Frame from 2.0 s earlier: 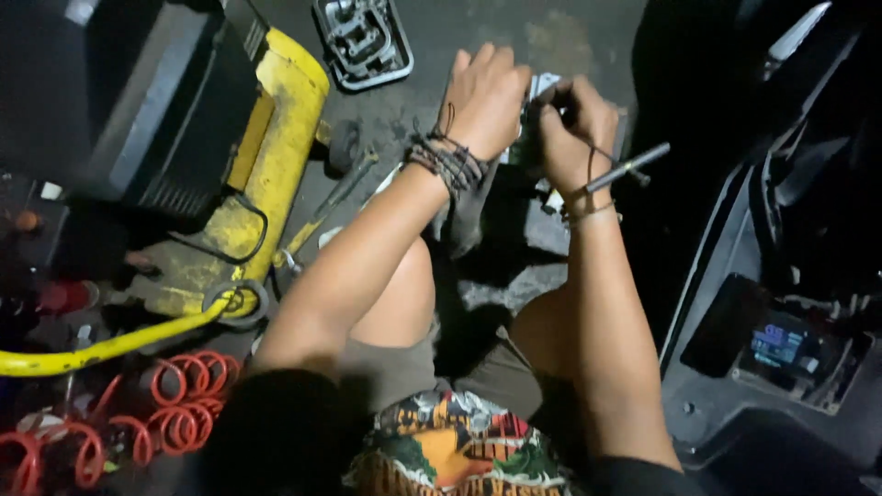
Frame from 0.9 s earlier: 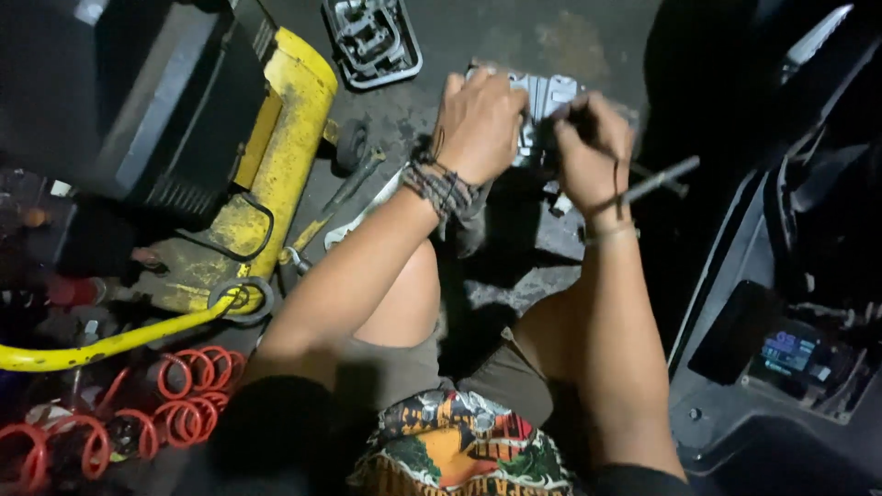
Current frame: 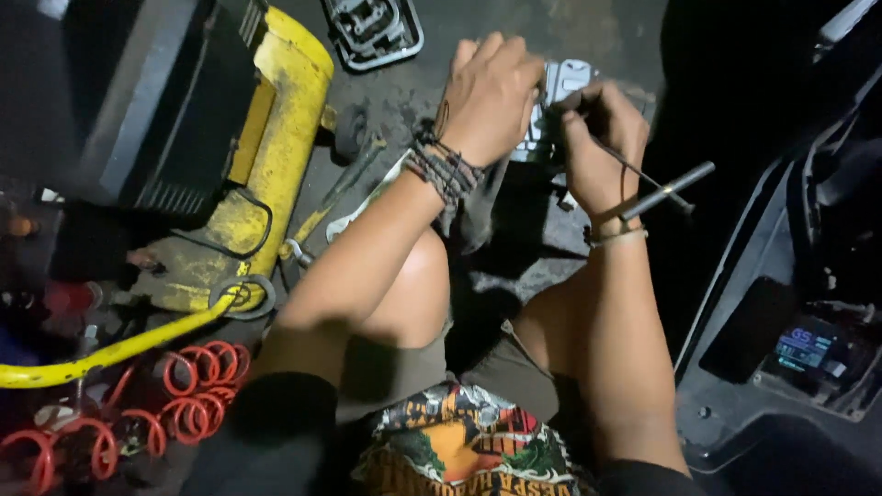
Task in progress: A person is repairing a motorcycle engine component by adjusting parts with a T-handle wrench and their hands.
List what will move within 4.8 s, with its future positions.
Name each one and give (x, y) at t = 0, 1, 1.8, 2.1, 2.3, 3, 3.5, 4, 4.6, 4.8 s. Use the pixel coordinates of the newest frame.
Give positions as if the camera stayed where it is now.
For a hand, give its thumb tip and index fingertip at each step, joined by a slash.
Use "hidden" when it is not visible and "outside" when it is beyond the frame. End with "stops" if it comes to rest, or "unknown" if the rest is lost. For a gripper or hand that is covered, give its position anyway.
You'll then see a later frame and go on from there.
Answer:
T-handle wrench: (642, 175) (637, 181) (616, 188) (623, 175) (619, 210) (625, 207) (648, 191) (640, 169) (627, 201) (620, 188)
left hand: (528, 85)/(537, 74) (531, 94)/(540, 83) (527, 96)/(533, 91) (529, 89)/(533, 80) (522, 120)/(531, 118) (526, 105)/(531, 106) (509, 113)/(525, 114) (527, 87)/(537, 84) (534, 115)/(535, 109) (535, 96)/(541, 89)
right hand: (571, 116)/(568, 113) (570, 125)/(562, 121) (560, 125)/(552, 119) (562, 112)/(556, 106) (560, 146)/(552, 139) (563, 132)/(551, 122) (566, 131)/(559, 125) (570, 113)/(561, 102) (559, 131)/(552, 120) (558, 117)/(549, 109)

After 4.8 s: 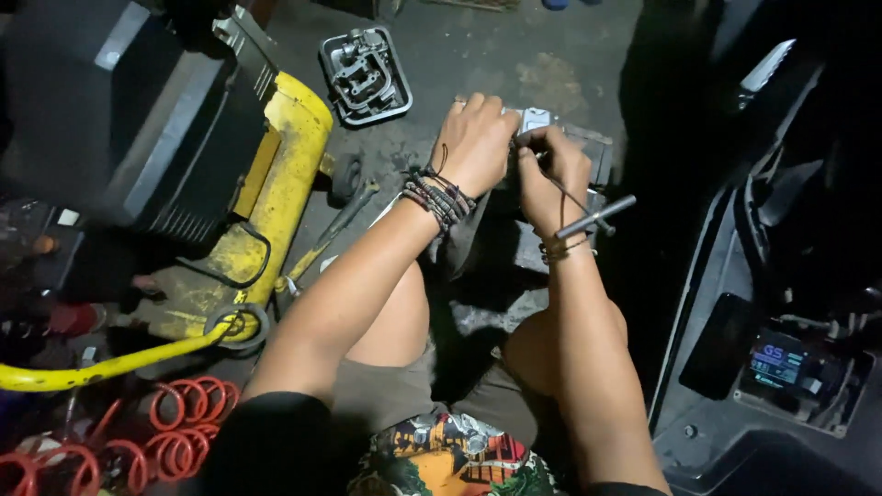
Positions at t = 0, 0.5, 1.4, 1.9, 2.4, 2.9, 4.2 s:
T-handle wrench: (582, 208) (586, 223) (585, 192) (571, 217) (568, 201) (567, 206) (601, 206)
left hand: (506, 136)/(510, 129) (504, 151)/(509, 145) (509, 122)/(508, 120) (507, 143)/(506, 143) (508, 143)/(503, 139) (503, 135)/(504, 130) (485, 145)/(487, 142)
right hand: (525, 150)/(517, 143) (523, 164)/(519, 155) (526, 135)/(522, 128) (521, 155)/(516, 148) (517, 149)/(515, 144) (521, 148)/(519, 129) (535, 162)/(534, 149)

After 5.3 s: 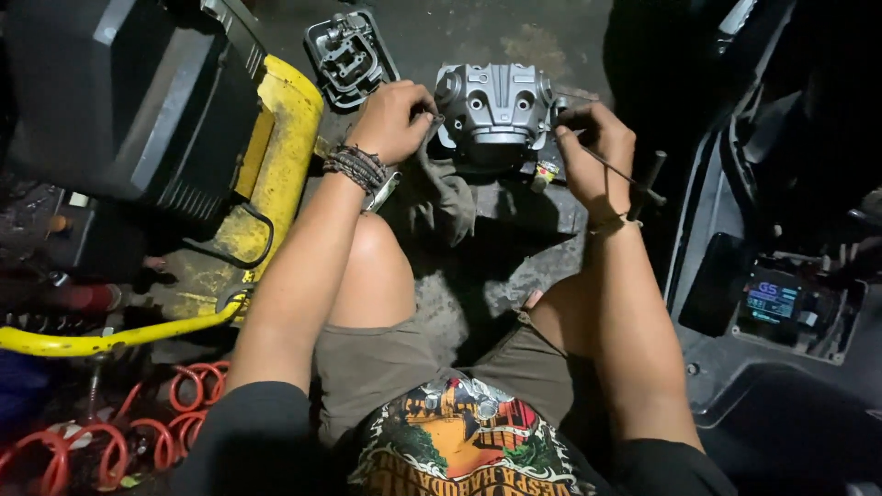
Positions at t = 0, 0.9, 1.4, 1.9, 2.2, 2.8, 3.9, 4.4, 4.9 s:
T-handle wrench: (617, 171) (611, 174) (595, 182) (592, 173) (594, 169) (550, 197) (541, 168) (560, 158) (524, 156)
grey cloth rag: (445, 190) (462, 213) (472, 214) (454, 208) (450, 208) (448, 199) (440, 182) (439, 170) (430, 164)
left hand: (425, 112)/(432, 113) (487, 136)/(492, 129) (503, 135)/(508, 127) (468, 115)/(471, 111) (445, 111)/(450, 104) (439, 136)/(445, 131) (445, 135)/(446, 131) (447, 135)/(448, 131) (437, 140)/(438, 139)
right hand: (563, 129)/(559, 120) (546, 135)/(546, 130) (545, 140)/(546, 138) (543, 143)/(540, 134) (545, 143)/(543, 145) (510, 154)/(506, 151) (493, 137)/(484, 133) (497, 130)/(488, 127) (474, 136)/(470, 117)

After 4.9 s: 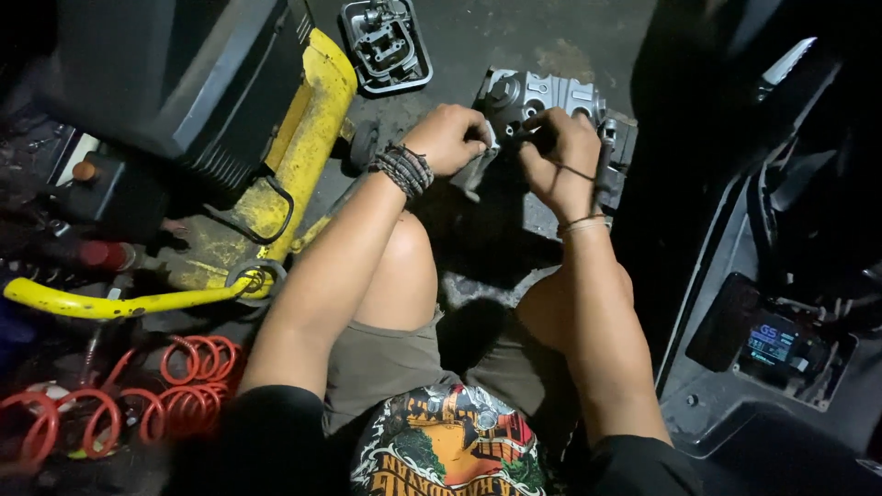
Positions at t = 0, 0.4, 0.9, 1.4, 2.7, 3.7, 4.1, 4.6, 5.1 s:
T-handle wrench: (576, 172) (563, 186) (504, 209) (487, 211) (492, 222) (632, 196) (646, 195) (655, 207) (643, 214)
grey cloth rag: (475, 165) (468, 171) (464, 166) (446, 168) (456, 162) (477, 195) (473, 188) (492, 194) (503, 206)
left hand: (487, 143)/(487, 142) (475, 142)/(476, 142) (466, 138)/(469, 139) (448, 145)/(446, 140) (453, 131)/(456, 129) (475, 122)/(479, 132) (451, 106)/(457, 105) (506, 116)/(513, 117) (531, 128)/(538, 129)
right hand: (529, 145)/(528, 125) (524, 147)/(522, 133) (495, 160)/(495, 155) (481, 158)/(476, 130) (493, 169)/(486, 148) (595, 136)/(591, 115) (615, 143)/(611, 119) (611, 175)/(601, 161) (601, 182)/(595, 170)

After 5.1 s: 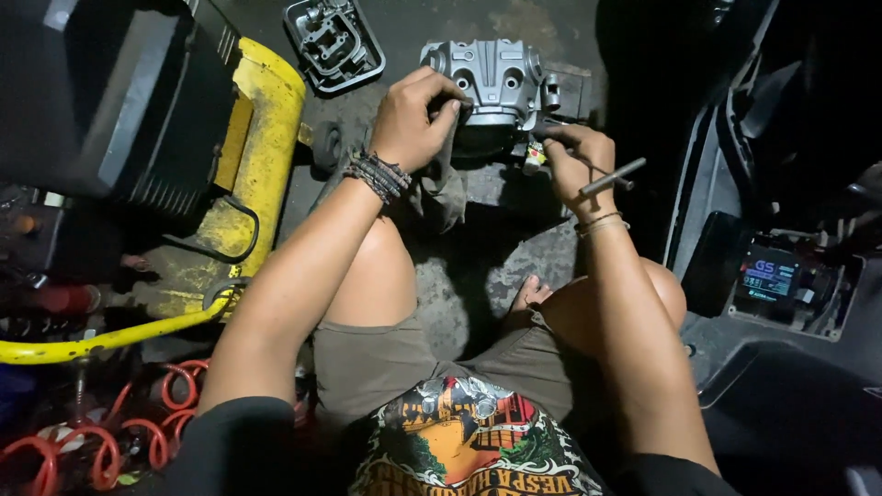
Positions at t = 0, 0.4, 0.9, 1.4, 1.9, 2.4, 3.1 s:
T-handle wrench: (597, 168) (619, 149) (598, 164) (590, 158) (598, 156) (610, 151) (581, 148)
right hand: (547, 142)/(541, 131) (562, 137)/(543, 137) (553, 128)/(541, 120) (552, 127)/(545, 115) (565, 109)/(552, 104) (565, 116)/(557, 109) (546, 107)/(540, 92)

